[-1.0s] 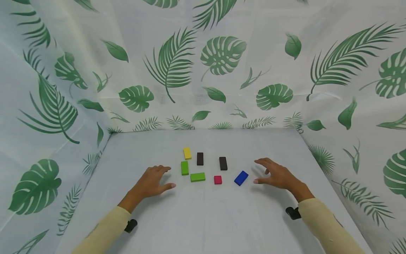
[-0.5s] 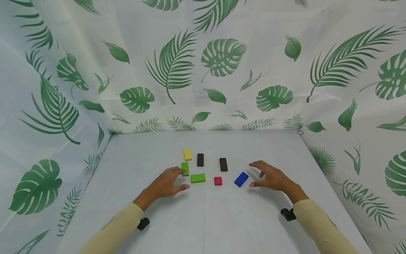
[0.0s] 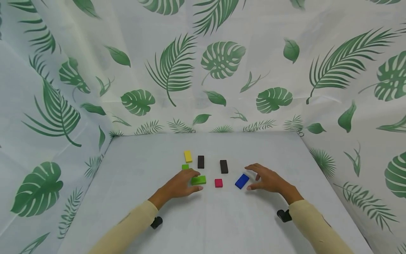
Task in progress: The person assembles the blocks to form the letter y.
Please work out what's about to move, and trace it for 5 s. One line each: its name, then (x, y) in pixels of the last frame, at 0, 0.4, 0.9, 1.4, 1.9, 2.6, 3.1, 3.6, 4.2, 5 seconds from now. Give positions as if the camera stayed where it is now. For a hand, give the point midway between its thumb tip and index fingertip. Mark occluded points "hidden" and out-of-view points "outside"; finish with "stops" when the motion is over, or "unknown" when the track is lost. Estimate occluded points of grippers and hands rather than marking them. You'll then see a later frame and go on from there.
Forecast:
blue rectangular block: (242, 181) (242, 181) (241, 181) (241, 182) (241, 182) (239, 183) (237, 183) (234, 183) (232, 182) (231, 181)
left hand: (208, 181) (216, 180) (221, 179) (224, 181) (225, 183) (225, 183) (224, 184) stops
right hand: (252, 179) (249, 180) (248, 181) (247, 182) (247, 182) (245, 183) (243, 183) (240, 183) (238, 183) (236, 182)

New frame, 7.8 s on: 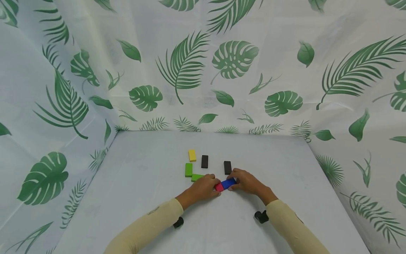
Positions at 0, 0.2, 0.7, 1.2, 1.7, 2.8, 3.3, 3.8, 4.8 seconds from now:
right hand: (234, 184) (234, 184) (234, 184) (234, 185) (234, 185) (237, 167) stops

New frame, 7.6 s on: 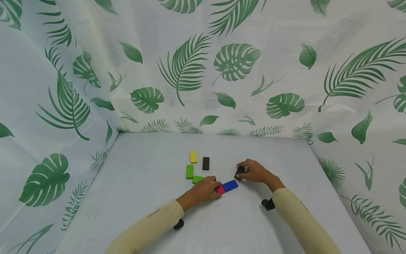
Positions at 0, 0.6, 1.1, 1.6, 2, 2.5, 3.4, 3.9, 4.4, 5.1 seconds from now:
dark brown rectangular block: (240, 172) (240, 173) (239, 172) (242, 173) (244, 175) (244, 176) (242, 178) stops
right hand: (244, 172) (246, 171) (249, 172) (251, 173) (253, 174) (254, 175) (251, 178) stops

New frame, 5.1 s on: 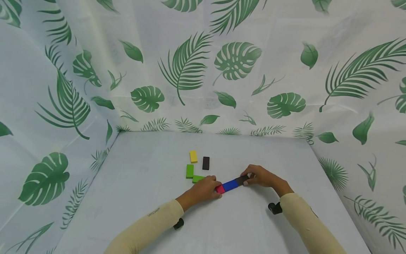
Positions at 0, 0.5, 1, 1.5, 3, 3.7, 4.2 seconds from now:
left hand: (228, 190) (228, 190) (228, 191) (228, 191) (209, 182) stops

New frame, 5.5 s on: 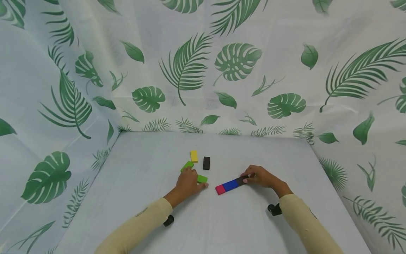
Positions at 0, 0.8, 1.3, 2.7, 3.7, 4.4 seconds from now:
green rectangular block: (202, 179) (201, 178) (201, 175) (212, 173) (213, 178) (214, 179)
left hand: (207, 181) (208, 178) (208, 175) (219, 174) (220, 178) (221, 179)

